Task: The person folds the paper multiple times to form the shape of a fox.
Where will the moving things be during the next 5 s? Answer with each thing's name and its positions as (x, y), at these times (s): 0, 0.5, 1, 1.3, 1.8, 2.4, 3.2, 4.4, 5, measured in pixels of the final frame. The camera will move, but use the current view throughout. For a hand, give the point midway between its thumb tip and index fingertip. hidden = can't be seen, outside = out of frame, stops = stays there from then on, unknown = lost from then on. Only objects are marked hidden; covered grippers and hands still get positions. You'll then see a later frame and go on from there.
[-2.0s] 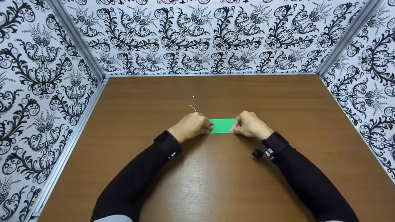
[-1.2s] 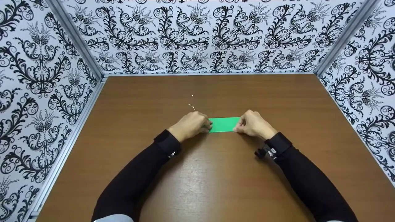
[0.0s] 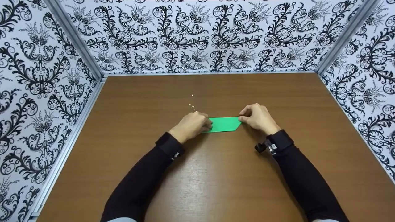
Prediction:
green origami paper: (222, 125) (222, 125) (222, 124) (222, 124) (222, 124) (223, 123) (218, 119) (218, 103) (220, 104)
left hand: (212, 131) (211, 131) (211, 131) (212, 131) (212, 131) (211, 132) (213, 115) (213, 105) (215, 107)
right hand: (241, 118) (240, 119) (241, 120) (240, 119) (240, 120) (240, 118) (238, 111) (220, 118) (220, 119)

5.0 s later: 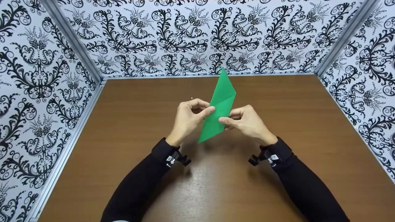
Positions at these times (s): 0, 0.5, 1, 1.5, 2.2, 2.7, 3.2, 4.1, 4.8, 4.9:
green origami paper: (219, 107) (220, 109) (221, 110) (222, 113) (222, 114) (219, 117) (215, 129) (216, 137) (220, 130) (220, 129)
left hand: (214, 110) (216, 112) (217, 113) (218, 115) (218, 117) (214, 118) (214, 126) (216, 132) stops
right hand: (220, 122) (223, 116) (227, 111) (231, 107) (232, 105) (234, 102) (238, 102) (229, 134) (236, 130) (237, 129)

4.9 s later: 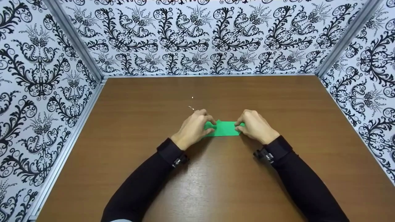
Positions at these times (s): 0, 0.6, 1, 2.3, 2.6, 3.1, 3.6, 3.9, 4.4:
left hand: (216, 130) (219, 140) (219, 140) (219, 139) (219, 138) (219, 134) stops
right hand: (237, 128) (240, 126) (241, 125) (230, 134) (227, 137) (227, 142) (227, 143) (226, 142) (229, 130)

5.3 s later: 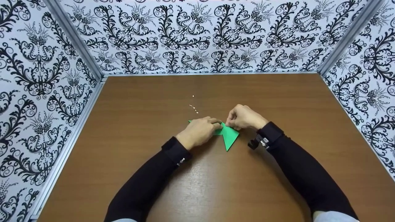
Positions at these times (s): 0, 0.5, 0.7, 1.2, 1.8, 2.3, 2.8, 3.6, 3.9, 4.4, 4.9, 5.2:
left hand: (220, 130) (219, 130) (219, 130) (219, 131) (219, 130) (218, 130) (218, 130) (219, 131) (219, 131) (218, 132) (200, 125) (200, 126)
right hand: (229, 127) (226, 125) (226, 125) (231, 129) (237, 133) (240, 135) (241, 136) (228, 130) stops

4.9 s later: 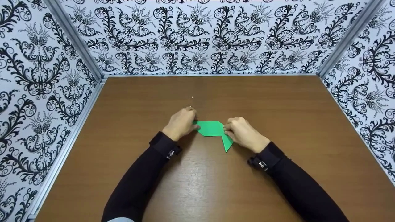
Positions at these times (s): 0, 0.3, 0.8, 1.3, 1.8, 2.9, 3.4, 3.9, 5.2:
green origami paper: (217, 129) (218, 129) (218, 130) (218, 129) (217, 130) (221, 132) (222, 133) (221, 133) (222, 137)
left hand: (199, 126) (198, 127) (198, 124) (202, 124) (204, 125) (214, 135) (215, 138) (217, 143) (219, 145)

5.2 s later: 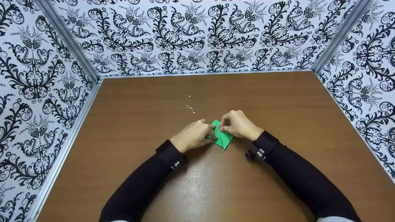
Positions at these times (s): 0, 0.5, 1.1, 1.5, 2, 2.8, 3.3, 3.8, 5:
left hand: (217, 143) (217, 143) (213, 131) (212, 128) (211, 129) (206, 133) (207, 137) (203, 141) (205, 143)

